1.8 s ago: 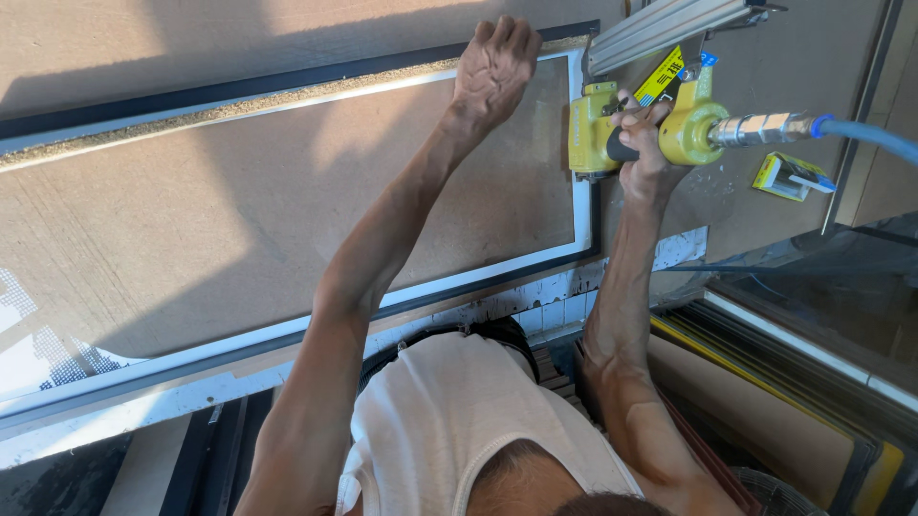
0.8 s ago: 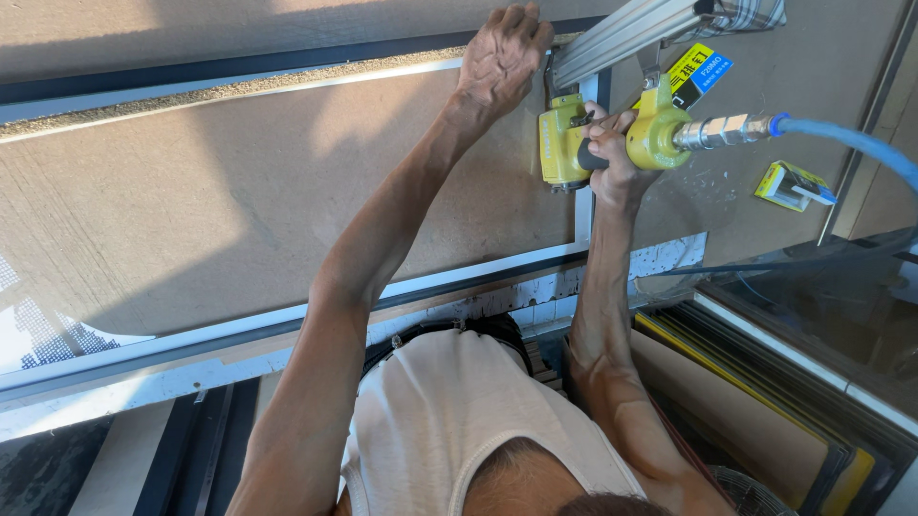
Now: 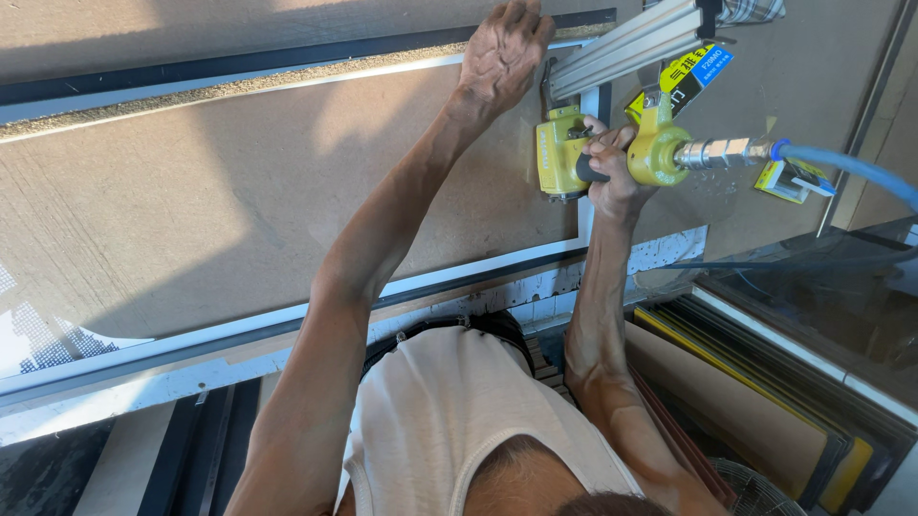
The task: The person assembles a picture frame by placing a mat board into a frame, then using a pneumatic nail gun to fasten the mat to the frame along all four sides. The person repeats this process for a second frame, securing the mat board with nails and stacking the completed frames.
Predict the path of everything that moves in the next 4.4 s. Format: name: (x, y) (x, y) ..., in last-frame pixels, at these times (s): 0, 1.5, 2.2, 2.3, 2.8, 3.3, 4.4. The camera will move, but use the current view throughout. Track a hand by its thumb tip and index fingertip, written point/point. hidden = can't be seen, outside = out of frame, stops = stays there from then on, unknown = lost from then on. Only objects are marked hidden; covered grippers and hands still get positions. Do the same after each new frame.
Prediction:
yellow pneumatic nail gun: (617, 132) (495, 128) (488, 140) (474, 150) (334, 157) (323, 162) (145, 179)
long particleboard strip: (294, 77) (267, 63) (266, 69) (273, 65) (279, 67) (293, 65) (240, 78)
left hand: (526, 48)/(534, 28) (383, 58)/(394, 35) (387, 59)/(396, 39) (389, 55)/(396, 34) (230, 62)/(231, 50) (257, 86)/(257, 57) (106, 86)/(113, 63)
right hand: (603, 151)/(618, 140) (480, 151)/(493, 139) (476, 168)/(486, 160) (465, 176)/(474, 172) (330, 176)/(336, 169) (321, 185)/(329, 171) (143, 199)/(149, 180)

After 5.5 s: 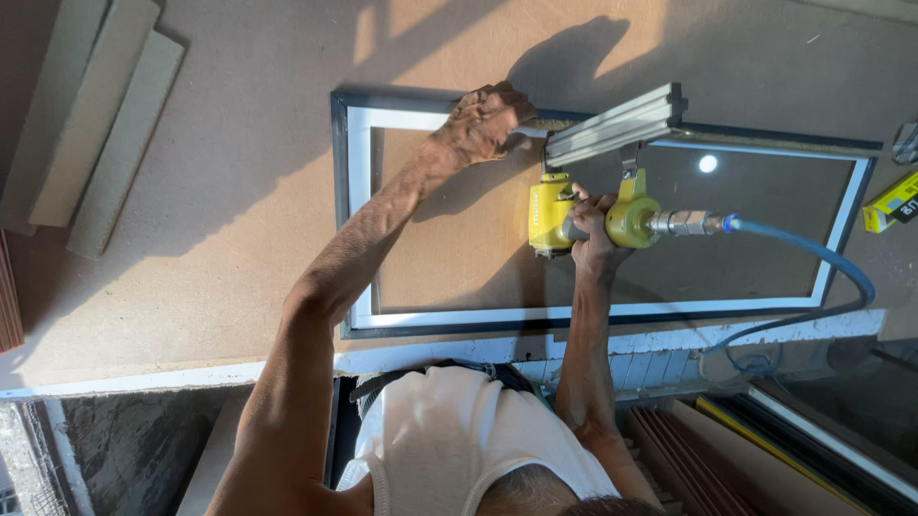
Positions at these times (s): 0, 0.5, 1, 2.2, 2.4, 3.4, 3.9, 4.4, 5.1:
yellow pneumatic nail gun: (602, 195) (601, 196) (599, 190) (591, 164) (591, 162) (597, 195) (551, 193) (554, 198) (494, 181)
short particleboard strip: hidden hidden (418, 22) (430, 97) (429, 93) (467, 109) (468, 116) (464, 118) (419, 111)
right hand: (584, 210)/(604, 201) (582, 211)/(595, 210) (581, 206)/(602, 195) (578, 175)/(594, 162) (577, 174)/(582, 175) (579, 210)/(590, 205) (535, 210)/(552, 195) (538, 215)/(549, 208) (477, 202)/(489, 187)

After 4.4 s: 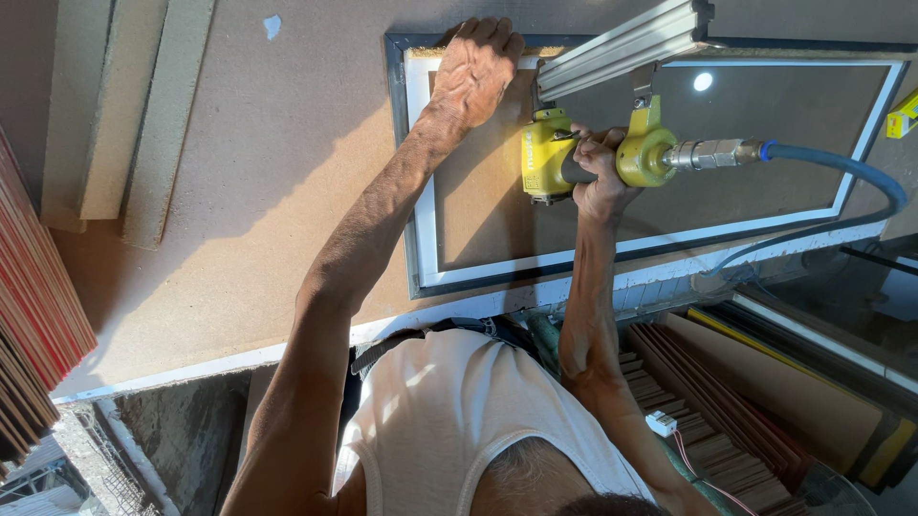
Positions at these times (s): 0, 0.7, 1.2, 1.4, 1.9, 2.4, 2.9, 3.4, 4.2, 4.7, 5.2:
yellow pneumatic nail gun: (608, 132) (543, 123) (553, 133) (554, 130) (552, 136) (565, 233) (579, 227) (555, 191) (504, 158) (508, 199) (486, 313)
short particleboard strip: (502, 52) (481, 46) (479, 47) (459, 41) stops
medium particleboard strip: (169, 118) (169, 118) (169, 118) (169, 118) (154, 113) (260, 184) (396, 170) (399, 169) (401, 160) (402, 163) (405, 208)
left hand: (494, 68)/(509, 35) (438, 46)/(454, 38) (443, 49)/(465, 30) (447, 48)/(458, 30) (173, 118)/(136, 79) (260, 156)/(225, 135) (399, 147)/(370, 131) (395, 137)/(368, 126) (402, 142)/(374, 126) (398, 138)/(371, 121) (404, 220)/(391, 210)
right hand: (590, 151)/(604, 143) (534, 144)/(548, 126) (541, 153)/(557, 142) (551, 149)/(569, 126) (560, 122)/(585, 81) (518, 123)/(534, 91) (509, 123)/(516, 102) (533, 123)/(540, 117) (512, 73)/(526, 60) (522, 126)/(529, 115) (504, 210)/(514, 201)

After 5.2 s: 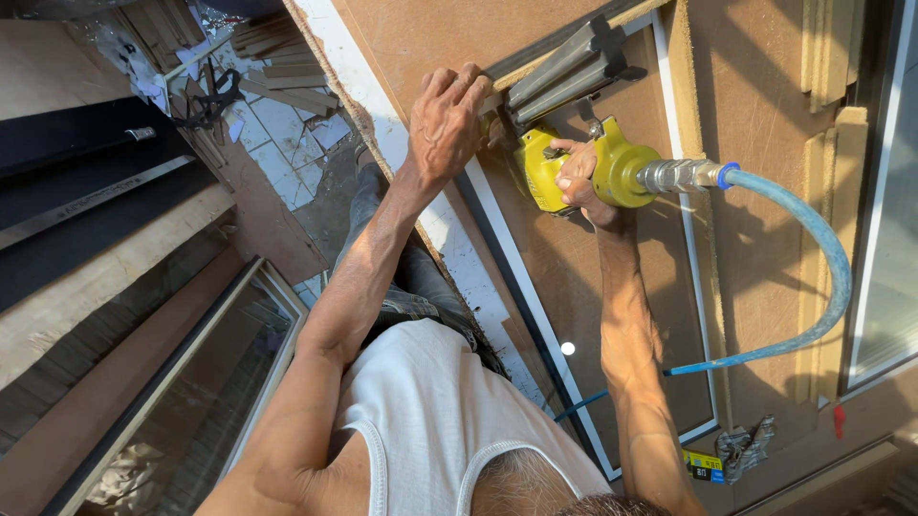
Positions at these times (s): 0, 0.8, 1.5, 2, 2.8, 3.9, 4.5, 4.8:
yellow pneumatic nail gun: (585, 146) (600, 189) outside outside outside stops
black picture frame with glass and white border: (602, 265) (602, 265) (602, 265) (602, 265) (601, 273) (561, 326) outside outside
long particleboard strip: (706, 265) (706, 265) (706, 265) (706, 265) (707, 317) (664, 360) (711, 450) (744, 512)
medium particleboard strip: (567, 54) (573, 57) (574, 43) (605, 105) (500, 153) (380, 164) hidden hidden
left hand: (472, 106)/(485, 83) (471, 100)/(487, 80) outside/(455, 4) (530, 306)/(550, 297) (513, 340)/(534, 335) (470, 359)/(474, 343) unknown
right hand: (566, 180)/(580, 184) (572, 216)/(584, 211) outside outside/(647, 513) (671, 281)/(709, 271) (657, 313)/(652, 314) outside outside

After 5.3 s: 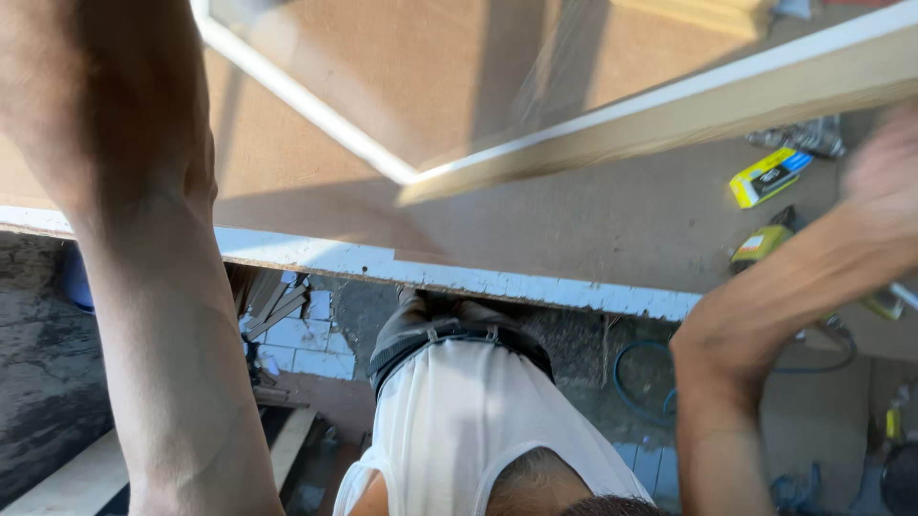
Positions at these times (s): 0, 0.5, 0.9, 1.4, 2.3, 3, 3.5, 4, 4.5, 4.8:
yellow pneumatic nail gun: (775, 247) (775, 247) (775, 247) (775, 247) (807, 258) (794, 236) (790, 231) stops
black picture frame with glass and white border: (516, 50) (442, 160) (438, 167) (447, 167) (465, 164) stops
long particleboard strip: (688, 122) (400, 243) (387, 230) (389, 224) (411, 218) stops
short particleboard strip: hidden (676, 250) (647, 266) stops
medium particleboard strip: hidden (751, 194) (711, 204) (716, 186) (718, 172) stops
long particleboard strip: hidden hidden hidden hidden (573, 18) (540, 50) (527, 37) (515, 44) (514, 56) (506, 71)
right hand: (824, 179)/(837, 147) (466, 261)/(471, 255) (473, 285)/(471, 287) (753, 307)/(754, 304) (810, 279)/(818, 280) (788, 256)/(816, 254) (786, 248)/(829, 243) (789, 245)/(819, 237) (791, 244)/(800, 239) (792, 241)/(801, 245)

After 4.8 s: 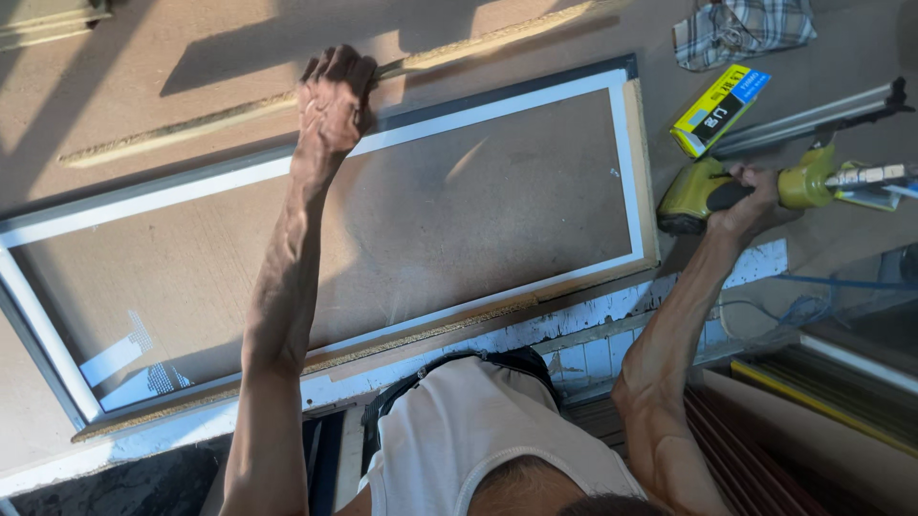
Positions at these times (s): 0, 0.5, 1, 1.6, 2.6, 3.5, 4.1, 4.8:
yellow pneumatic nail gun: (749, 175) (752, 182) (748, 183) (744, 185) (662, 150) (650, 147) (564, 162) (555, 159)
long particleboard strip: (351, 82) (382, 139) (385, 137) (386, 136) (376, 143) (369, 153) (354, 150) (350, 149)
left hand: (365, 84)/(367, 78) (396, 145)/(390, 132) (390, 135)/(391, 129) (472, 108)/(476, 106) (497, 115)/(512, 93) (504, 118)/(517, 97) (452, 131)/(462, 113) (451, 132)/(459, 109)
right hand: (758, 169)/(770, 168) (753, 178)/(773, 176) (753, 178)/(780, 169) (748, 181)/(779, 171) (657, 167)/(677, 151) (644, 164)/(659, 153) (564, 181)/(574, 173) (559, 184)/(566, 177)

